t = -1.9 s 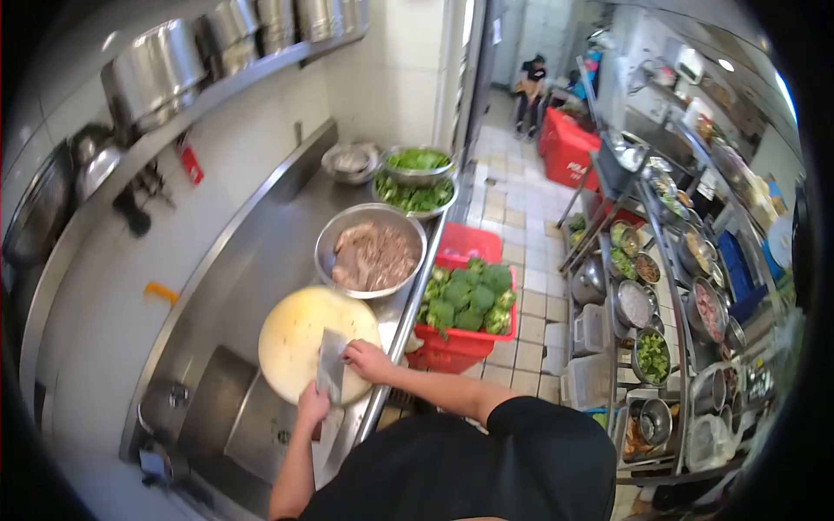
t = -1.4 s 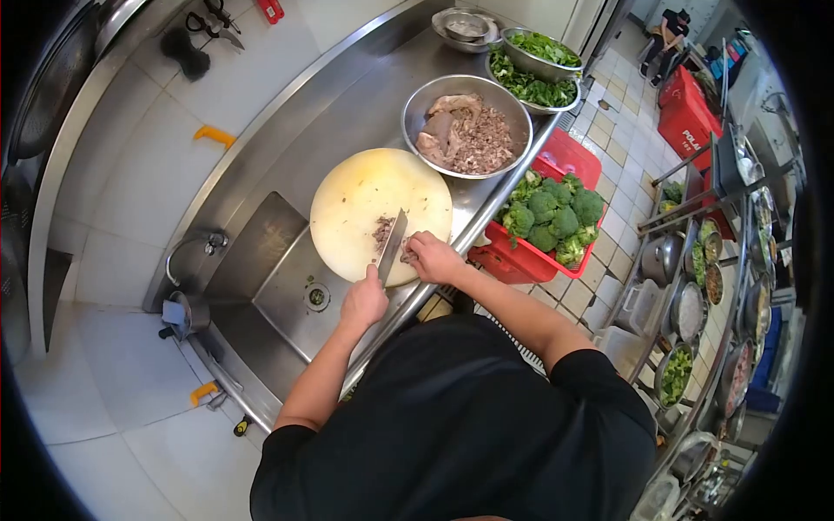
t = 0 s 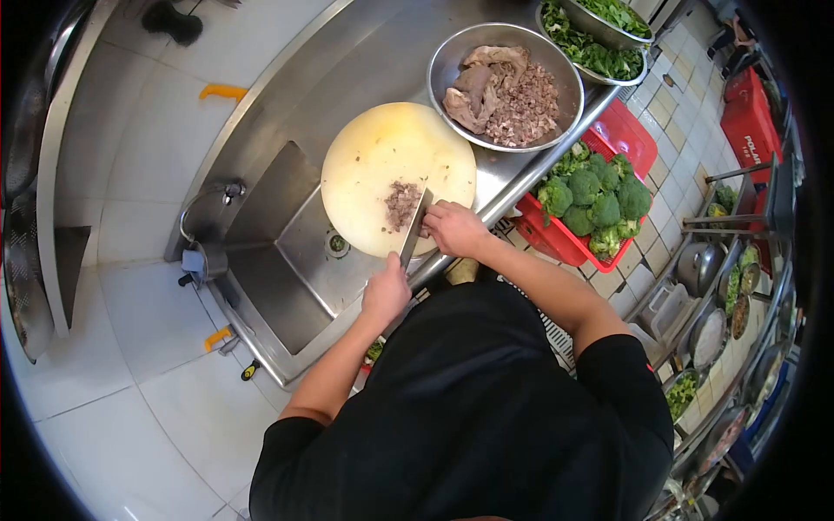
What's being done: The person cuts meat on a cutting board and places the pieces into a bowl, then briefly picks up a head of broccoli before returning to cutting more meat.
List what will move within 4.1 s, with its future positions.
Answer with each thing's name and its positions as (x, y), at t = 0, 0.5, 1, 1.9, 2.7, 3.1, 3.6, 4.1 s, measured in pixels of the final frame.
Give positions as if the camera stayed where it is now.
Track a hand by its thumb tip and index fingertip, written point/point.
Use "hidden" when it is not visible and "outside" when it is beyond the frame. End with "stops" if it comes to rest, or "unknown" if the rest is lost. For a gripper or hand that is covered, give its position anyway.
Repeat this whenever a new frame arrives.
steel cleaver with wooden handle: (416, 228) (419, 218) (394, 211) (339, 241) (396, 232) (404, 236) (415, 219) (415, 218)
portion of chopped meat: (404, 206) (405, 206) (419, 221) (399, 213) (399, 213) (402, 207) stops
left hand: (402, 274)/(394, 265) (404, 261)/(397, 256) (380, 250)/(371, 243) (333, 278)/(328, 272) (383, 273)/(377, 269) (391, 279)/(384, 275) (404, 262)/(396, 256) (403, 259)/(395, 253)
right hand: (434, 234)/(432, 228) (439, 231)/(435, 227) (439, 232)/(433, 217) (428, 227)/(408, 225) (418, 240)/(419, 216) (423, 233)/(425, 222) (429, 234)/(428, 220) (434, 234)/(434, 225)

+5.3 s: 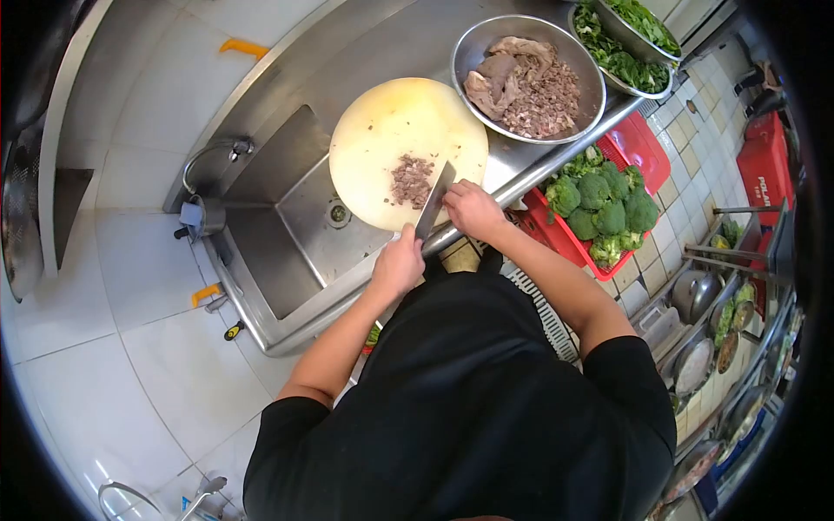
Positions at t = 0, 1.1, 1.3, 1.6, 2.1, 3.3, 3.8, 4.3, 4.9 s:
steel cleaver with wooden handle: (434, 202) (414, 179) (464, 124) (541, 76) (401, 44) (368, 148) (369, 151) (376, 150) (380, 148)
portion of chopped meat: (413, 181) (427, 158) (481, 106) hidden hidden hidden hidden hidden hidden
bone-in piece of cooked meat: (523, 48) (523, 48) (523, 48) (523, 48) (523, 48) (547, 12) (547, 15) (544, 91) hidden
left hand: (418, 242)/(411, 237) (424, 215)/(424, 209) (464, 177)/(464, 163) (532, 117)/(529, 106) (402, 83)/(399, 86) (366, 177)/(356, 176) stops
right hand: (451, 207)/(450, 202) (417, 155)/(438, 136) (470, 105)/(494, 84) (554, 60)/(558, 60) (585, 32)/(584, 32) (541, 13)/(551, 6) (542, 13)/(557, 5) (526, 115)/(539, 90) (526, 93)/(529, 83)

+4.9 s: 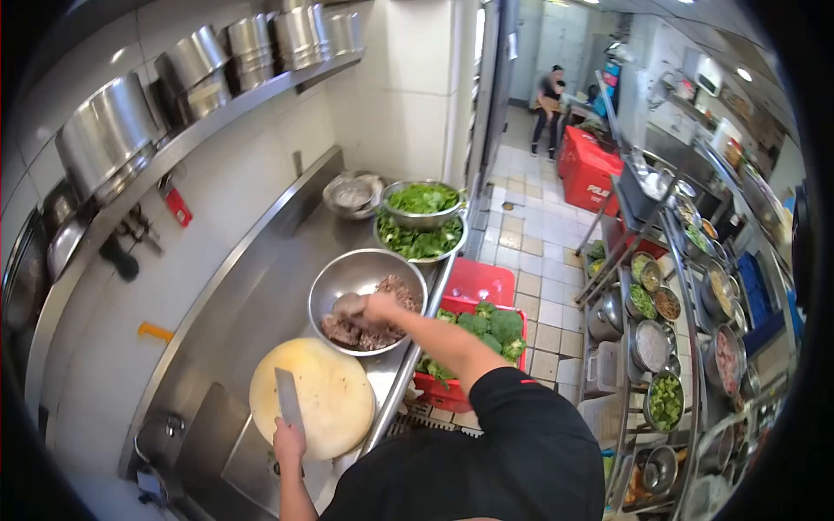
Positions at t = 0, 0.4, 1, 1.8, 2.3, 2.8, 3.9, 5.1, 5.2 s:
steel cleaver with wooden handle: (289, 401) (292, 397) (291, 394) (290, 395) (291, 395) (291, 396) (290, 395) (331, 334) (344, 325)
bone-in piece of cooked meat: hidden hidden (366, 294) (369, 298) (377, 292) (365, 280) (365, 279) stops
large slab of cooked meat: (351, 307) (349, 282) (362, 322) (368, 317) stops
left hand: (293, 426)/(281, 422) (299, 425)/(288, 423) (299, 422)/(291, 423) (296, 422)/(286, 419) (296, 422)/(287, 419) (294, 423)/(287, 421) (294, 423)/(286, 421) (339, 359)/(336, 358) (352, 350)/(350, 349)
right hand: (368, 316)/(367, 306) (359, 288)/(353, 282) (372, 303)/(380, 301) (374, 308)/(378, 304) (372, 295)/(371, 292) (357, 292)/(367, 291) (353, 290)/(364, 291) stops

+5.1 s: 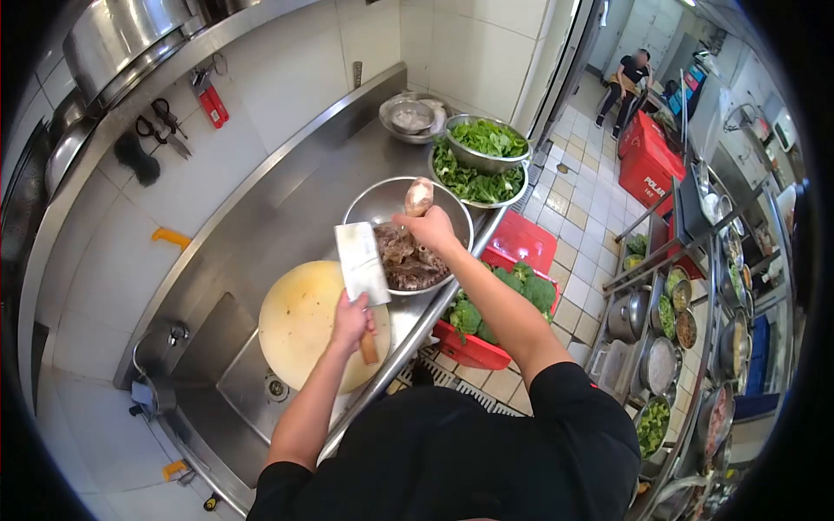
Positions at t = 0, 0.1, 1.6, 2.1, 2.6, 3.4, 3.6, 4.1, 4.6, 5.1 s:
steel cleaver with wooden handle: (362, 266) (378, 259) (370, 290) (324, 342) (302, 353) (320, 371) (322, 374) (327, 363) (323, 357) (325, 350)
bone-in piece of cooked meat: (416, 208) (417, 206) (449, 221) (424, 306) (336, 347) (341, 351) (340, 358) (340, 351) stops
left hand: (365, 296)/(362, 294) (382, 288)/(379, 286) (372, 326)/(368, 321) (326, 367)/(323, 364) (296, 378)/(290, 372) (312, 401)/(306, 395) (314, 405)/(308, 399) (324, 394)/(316, 386) (319, 391)/(311, 385) (319, 381)/(312, 375)
right hand: (397, 218)/(413, 223) (396, 218)/(413, 222) (449, 241)/(448, 213) (410, 296)/(411, 310) (342, 367)/(325, 350) (350, 370)/(346, 353) (346, 380)/(341, 362) (343, 368)/(345, 356) stops

